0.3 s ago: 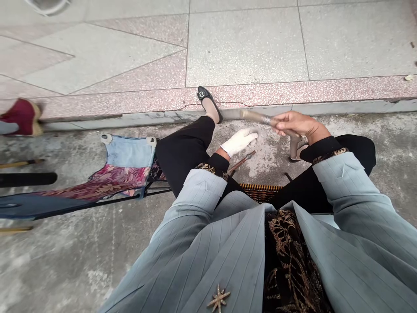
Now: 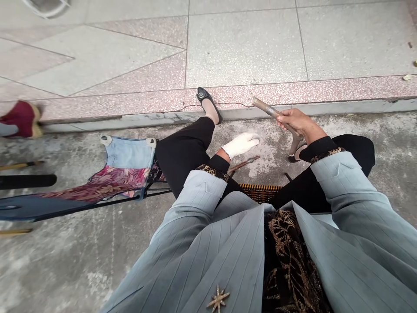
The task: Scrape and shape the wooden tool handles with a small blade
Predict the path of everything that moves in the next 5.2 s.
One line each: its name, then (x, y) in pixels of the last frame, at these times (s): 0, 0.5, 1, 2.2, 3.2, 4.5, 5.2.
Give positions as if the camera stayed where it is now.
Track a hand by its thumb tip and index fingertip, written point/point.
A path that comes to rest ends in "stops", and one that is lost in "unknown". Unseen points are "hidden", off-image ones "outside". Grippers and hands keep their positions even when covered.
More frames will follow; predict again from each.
forked wooden handle with wire wrap: (278, 116) (271, 145) (277, 117) (273, 123) (275, 126) (278, 110) (272, 146)
right hand: (276, 119)/(274, 120) (274, 147)/(275, 148) (276, 123)/(274, 121) (273, 129)/(269, 127) (278, 133)/(267, 131) (273, 116)/(273, 115) (277, 151)/(274, 149)

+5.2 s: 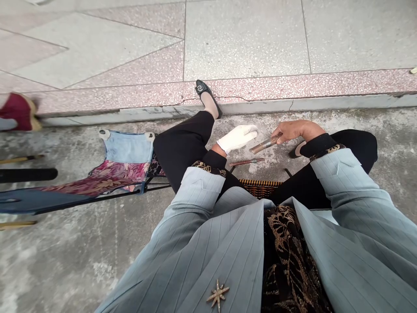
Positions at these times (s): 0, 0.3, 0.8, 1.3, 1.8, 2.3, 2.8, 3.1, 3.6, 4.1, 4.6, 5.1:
forked wooden handle with wire wrap: (272, 141) (270, 136) (272, 115) (272, 145) (279, 106) (272, 135) (271, 129) (275, 116) (271, 141) (271, 116) (269, 135) (269, 134)
left hand: (257, 133)/(255, 139) (258, 135)/(257, 138) (261, 137)/(260, 142) (261, 137)/(261, 141) (263, 139)/(262, 146) (258, 132)/(256, 139) (260, 134)/(259, 139) (266, 141)/(262, 147) (258, 134)/(256, 138) (262, 137)/(262, 143) (257, 136)/(255, 141) (260, 135)/(260, 140)
right hand: (277, 146)/(274, 144) (278, 140)/(267, 139) (265, 119)/(264, 117) (275, 147)/(268, 146) (274, 111)/(276, 107) (273, 139)/(271, 136) (270, 136)/(263, 131) (273, 121)/(273, 116) (272, 145)/(269, 144) (268, 122)/(262, 116) (270, 139)/(268, 137) (268, 138)/(259, 134)

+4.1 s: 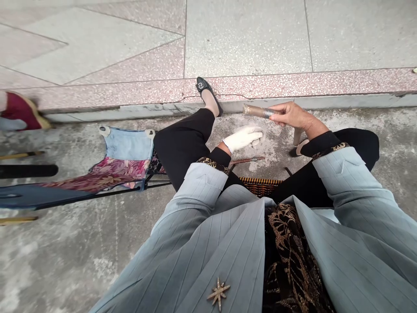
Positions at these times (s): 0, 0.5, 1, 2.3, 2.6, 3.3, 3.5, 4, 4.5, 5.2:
forked wooden handle with wire wrap: (272, 114) (270, 133) (269, 132) (272, 113) (271, 117) (272, 141) (273, 138) (272, 111) (272, 138) (276, 108)
right hand: (269, 120)/(263, 114) (271, 138)/(268, 136) (269, 136)/(260, 132) (268, 121)/(267, 123) (269, 122)/(274, 123) (274, 146)/(276, 147) (274, 142)/(277, 144) (268, 117)/(272, 119) (273, 141)/(275, 140) (272, 114)/(277, 115)

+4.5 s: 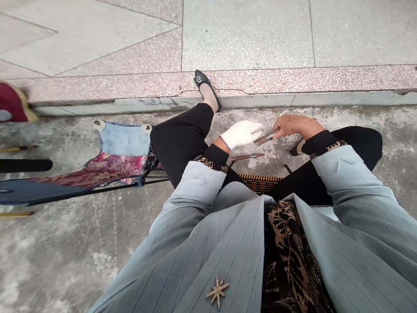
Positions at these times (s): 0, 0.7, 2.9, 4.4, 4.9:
forked wooden handle with wire wrap: (272, 135) (277, 104) (271, 114) (272, 133) (273, 107)
right hand: (273, 138)/(275, 137) (272, 110)/(277, 112) (268, 119)/(273, 120) (274, 137)/(277, 135) (268, 109)/(274, 114)

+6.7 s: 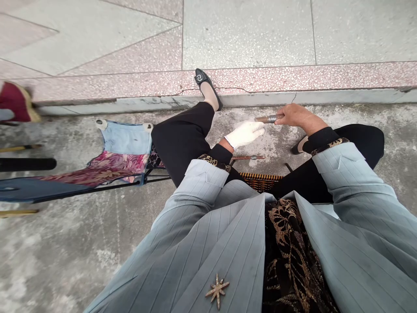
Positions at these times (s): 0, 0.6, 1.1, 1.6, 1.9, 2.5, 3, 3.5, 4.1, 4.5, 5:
forked wooden handle with wire wrap: (274, 118) (271, 133) (273, 108) (270, 129) (272, 108) (271, 135) (272, 111) (273, 128) (273, 117) (272, 115) (274, 132)
left hand: (264, 131)/(263, 134) (262, 129)/(264, 131) (273, 133)/(266, 140) (262, 121)/(257, 127) (269, 129)/(262, 135) (261, 129)/(258, 134) (267, 128)/(264, 134) (259, 128)/(257, 132) unknown
right hand: (275, 123)/(278, 122) (273, 139)/(271, 139) (273, 114)/(275, 115) (271, 136)/(270, 135) (268, 113)/(275, 117) (274, 140)/(274, 140) (270, 118)/(271, 120) (276, 133)/(279, 131) (272, 126)/(271, 126) (269, 122)/(276, 122) (276, 137)/(283, 136)

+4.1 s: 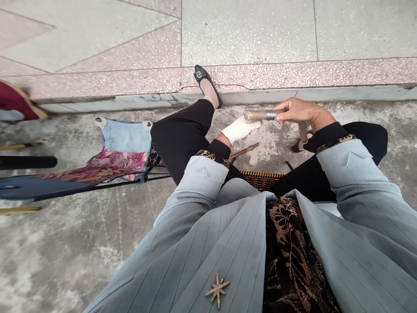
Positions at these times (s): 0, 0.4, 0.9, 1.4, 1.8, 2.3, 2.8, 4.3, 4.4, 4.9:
forked wooden handle with wire wrap: (274, 115) (273, 113) (275, 130) (275, 117) (273, 110) (274, 129) (276, 133) (275, 116) (276, 102) (270, 114)
right hand: (273, 123)/(272, 123) (270, 120)/(277, 119) (277, 135)/(283, 134) (275, 125)/(276, 125) (270, 116)/(275, 117) (276, 134)/(283, 133) (277, 138)/(280, 136) (273, 123)/(274, 124) (272, 108)/(276, 112) (271, 120)/(273, 120)

